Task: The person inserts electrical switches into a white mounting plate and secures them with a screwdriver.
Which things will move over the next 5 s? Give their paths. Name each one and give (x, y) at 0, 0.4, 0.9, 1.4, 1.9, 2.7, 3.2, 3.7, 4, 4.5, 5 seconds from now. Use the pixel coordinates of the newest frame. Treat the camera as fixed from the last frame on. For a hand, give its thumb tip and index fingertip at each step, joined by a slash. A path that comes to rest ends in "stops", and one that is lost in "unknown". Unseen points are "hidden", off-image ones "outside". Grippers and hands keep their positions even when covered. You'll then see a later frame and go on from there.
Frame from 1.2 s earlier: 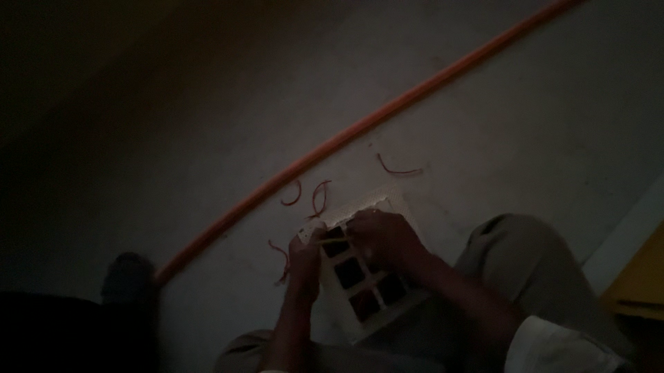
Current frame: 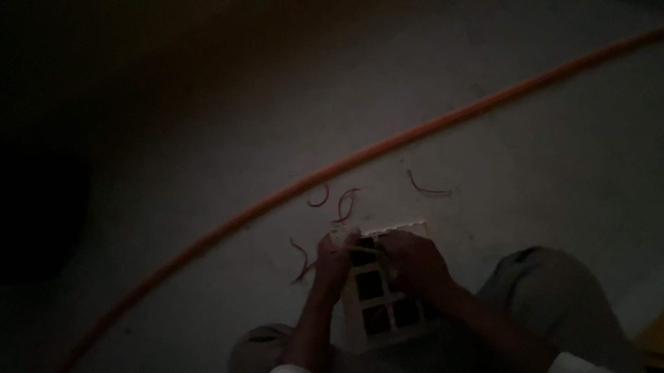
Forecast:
white switch mounting plate: (386, 285) (392, 286) (388, 282) (384, 269) (384, 271) (392, 277) (392, 274) (392, 273) (391, 272) (395, 262) (393, 263)
yellow screwdriver: (373, 251) (383, 233) (383, 240) (407, 226) (405, 224) (402, 227) (401, 226) (401, 231) (410, 238) (418, 231) (411, 225)
left hand: (358, 229)/(359, 240) (382, 248)/(362, 227) (380, 256)/(359, 228) (386, 240)/(349, 222) (383, 237)/(346, 221) (386, 241)/(348, 228) (388, 240)/(350, 228) (388, 240)/(351, 224) (389, 244)/(353, 223) (393, 240)/(351, 224) (391, 240)/(349, 220)
right hand: (380, 258)/(390, 259) (387, 261)/(383, 250) (398, 252)/(394, 247) (391, 245)/(392, 241) (386, 251)/(390, 242) (388, 254)/(392, 245) (386, 255)/(392, 248) (396, 252)/(396, 244) (398, 252)/(401, 250) (402, 246)/(403, 240) (403, 249)/(402, 241)

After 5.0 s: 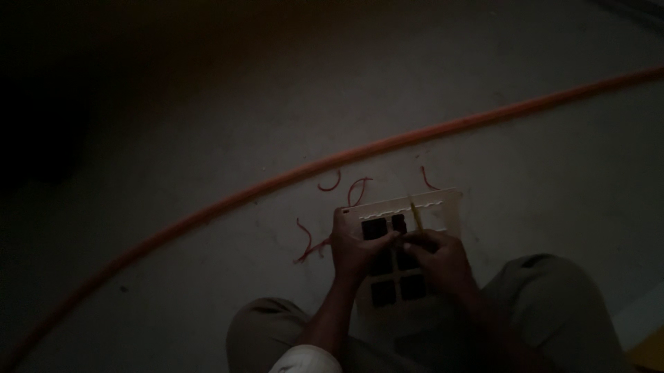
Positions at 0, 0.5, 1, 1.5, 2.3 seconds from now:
yellow screwdriver: (418, 223) (432, 250) (428, 246) (424, 240) (428, 235)
left hand: (398, 233)/(358, 210) (397, 232)/(357, 212) (403, 231)/(360, 205) (407, 230)/(363, 206) (411, 229)/(364, 206)
right hand: (407, 245)/(406, 238) (436, 267)/(442, 252) (428, 257)/(419, 241) (428, 249)/(424, 244) (430, 253)/(442, 244)

